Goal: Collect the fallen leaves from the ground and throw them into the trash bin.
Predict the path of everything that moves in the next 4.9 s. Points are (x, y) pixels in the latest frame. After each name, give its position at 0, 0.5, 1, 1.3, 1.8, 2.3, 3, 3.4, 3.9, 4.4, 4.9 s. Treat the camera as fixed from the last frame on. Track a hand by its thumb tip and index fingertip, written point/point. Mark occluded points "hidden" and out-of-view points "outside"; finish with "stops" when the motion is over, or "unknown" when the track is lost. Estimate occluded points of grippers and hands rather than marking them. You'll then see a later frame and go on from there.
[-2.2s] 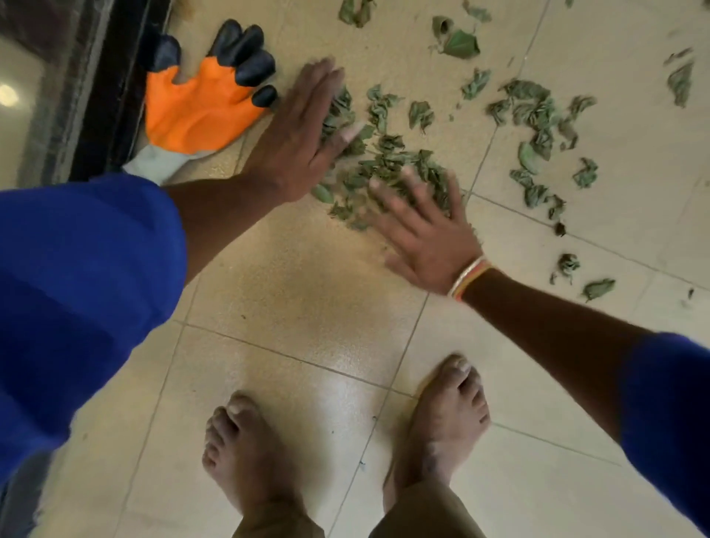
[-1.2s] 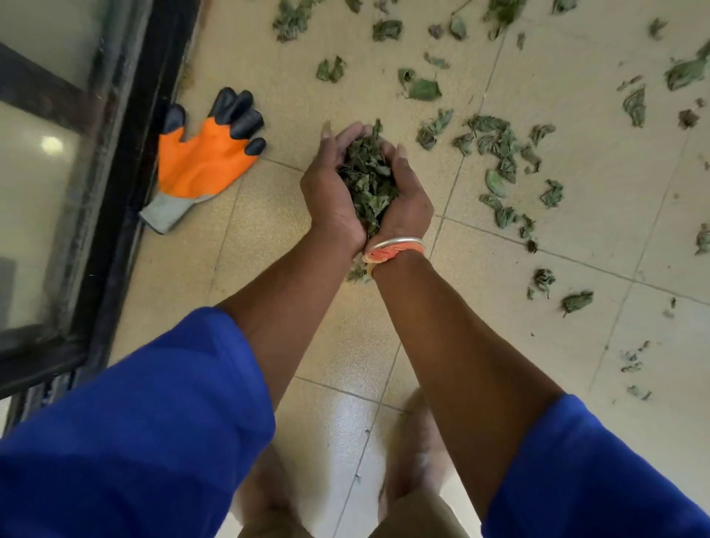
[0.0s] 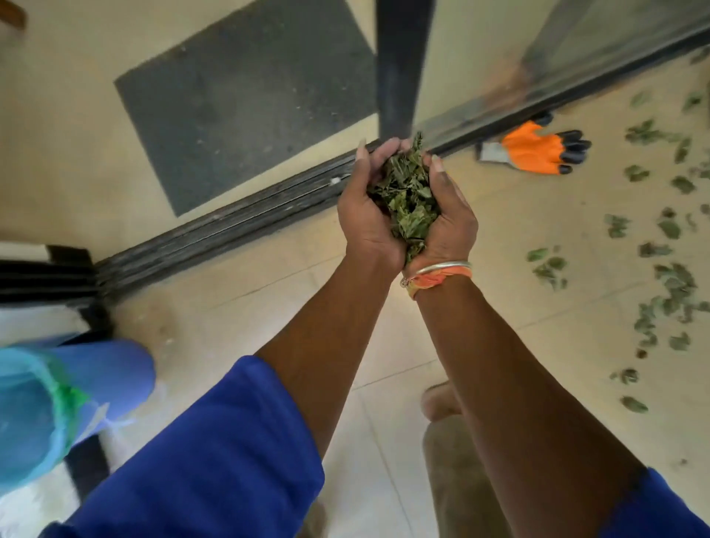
bunch of wilted green leaves: (406, 197) (60, 328) (16, 413) (55, 400) (55, 400) (55, 400) hidden hidden hidden hidden hidden
left hand: (361, 155)/(394, 153) outside outside outside outside outside/(21, 356) (495, 177)/(510, 199) (647, 205)/(624, 236) (579, 218)/(570, 234) (596, 220)/(589, 223) (654, 149)/(645, 147)
right hand: (406, 173)/(394, 168) outside outside outside/(13, 377) outside/(21, 378) (26, 313)/(50, 334) (603, 239)/(548, 235) (703, 308)/(660, 295) (597, 279)/(597, 284) (558, 239)/(592, 234) (592, 198)/(625, 179)

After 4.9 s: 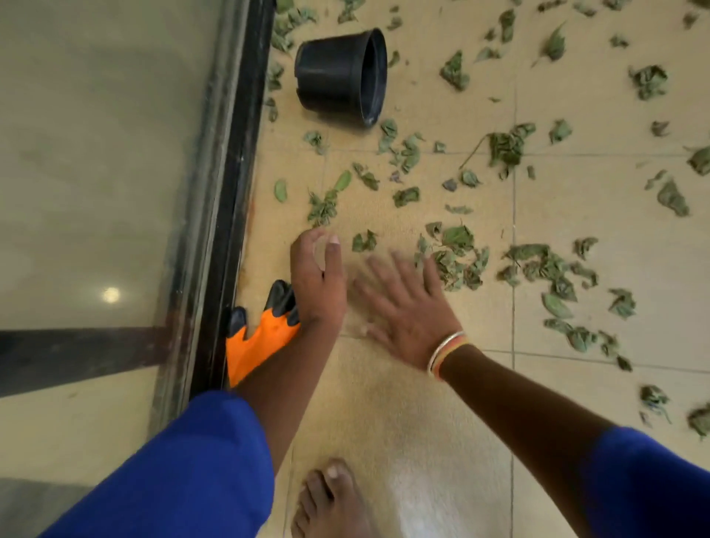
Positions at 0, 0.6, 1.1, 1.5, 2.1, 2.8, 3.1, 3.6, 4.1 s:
bunch of wilted green leaves: (457, 261) (457, 261) (446, 177) (459, 204) (470, 229) (491, 262) (483, 262) (479, 247) (515, 238)
left hand: (332, 237)/(328, 232) (280, 169)/(274, 154) (376, 163)/(366, 144) (457, 138)/(453, 119) (473, 197)/(475, 171) (516, 235)/(519, 213) (480, 239)/(473, 218) (466, 232)/(482, 227) (541, 168)/(526, 191)
right hand: (362, 323)/(357, 272) (298, 245)/(294, 199) (430, 174)/(451, 132) (484, 191)/(480, 159) (526, 226)/(523, 195) (549, 293)/(584, 267) (545, 263)/(561, 235) (519, 251)/(507, 236) (602, 186)/(544, 193)

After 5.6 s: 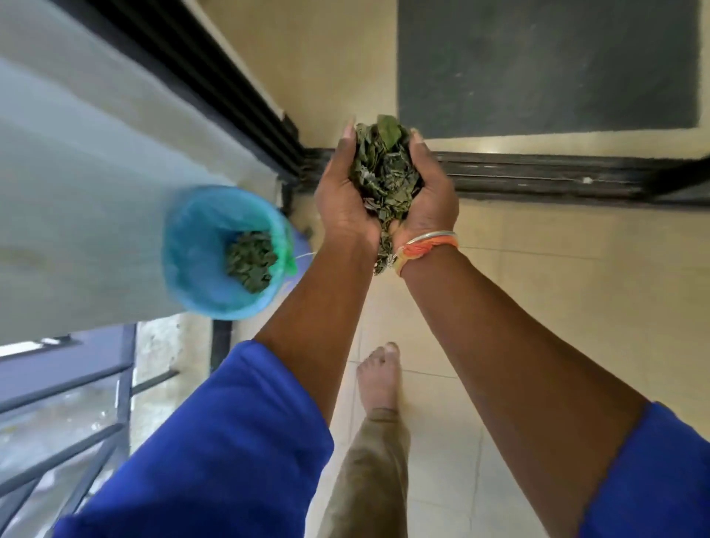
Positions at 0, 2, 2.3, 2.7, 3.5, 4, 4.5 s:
bunch of wilted green leaves: (384, 172) (217, 270) (236, 264) (266, 256) hidden hidden hidden
left hand: (363, 137)/(387, 137) (213, 263)/(212, 261) (244, 251)/(220, 228) (422, 219)/(400, 185) outside outside outside
right hand: (395, 135)/(389, 140) (230, 262)/(222, 247) (259, 274)/(239, 230) (418, 246)/(442, 206) outside outside outside

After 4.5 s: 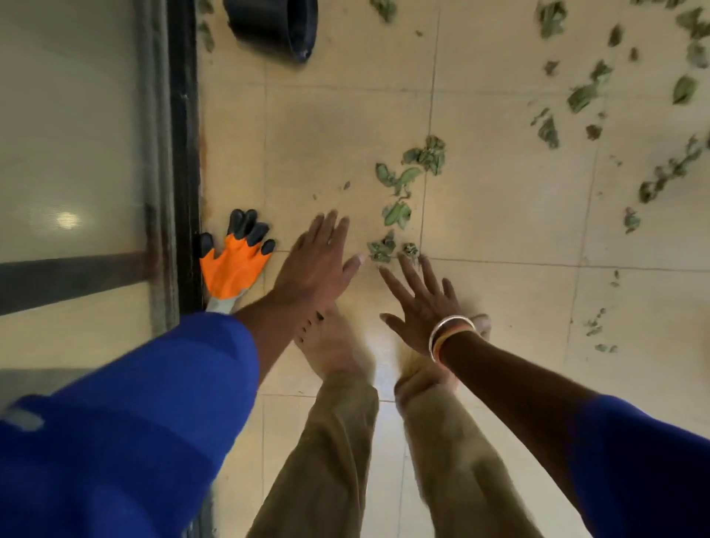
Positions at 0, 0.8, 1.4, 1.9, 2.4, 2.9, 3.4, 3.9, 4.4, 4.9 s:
small bunch of wilted green leaves: (403, 191) (406, 158) (389, 142) (389, 157) (426, 157) (387, 147) (191, 245) outside outside outside
left hand: (356, 251)/(339, 211) (412, 192)/(381, 161) (385, 162)/(368, 136) (391, 162)/(373, 137) (388, 156)/(384, 155) (360, 113)/(410, 109) (192, 218)/(185, 173) outside outside outside
right hand: (380, 319)/(380, 270) (407, 174)/(429, 129) (377, 168)/(381, 129) (381, 164)/(392, 160) (422, 130)/(436, 149) (384, 110)/(378, 144) (200, 183)/(189, 207) outside outside outside

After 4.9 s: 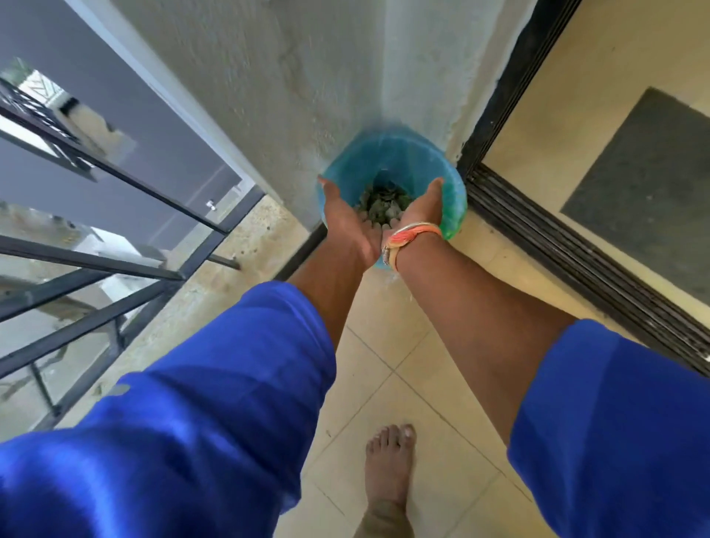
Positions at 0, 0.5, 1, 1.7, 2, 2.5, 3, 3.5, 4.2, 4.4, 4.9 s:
small bunch of wilted green leaves: (384, 206) (424, 223) (484, 248) hidden hidden hidden hidden hidden hidden hidden hidden
left hand: (391, 322)/(395, 321) (384, 304)/(388, 300) (616, 306)/(581, 270) outside outside outside outside outside outside outside outside
right hand: (429, 166)/(402, 190) (396, 193)/(404, 184) (586, 343)/(614, 307) outside outside outside outside outside outside outside outside

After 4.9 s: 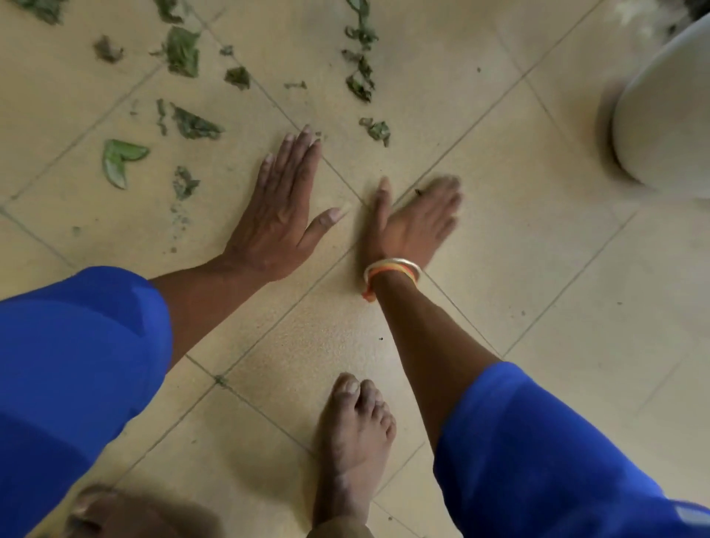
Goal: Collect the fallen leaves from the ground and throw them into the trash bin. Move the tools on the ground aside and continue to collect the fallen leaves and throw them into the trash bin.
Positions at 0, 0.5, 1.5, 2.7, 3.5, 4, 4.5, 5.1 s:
left hand: (336, 200)/(308, 139) (282, 127)/(224, 91) (231, 93)/(224, 108) outside outside outside outside outside
right hand: (382, 178)/(442, 174) (313, 55)/(372, 17) outside outside outside outside outside outside

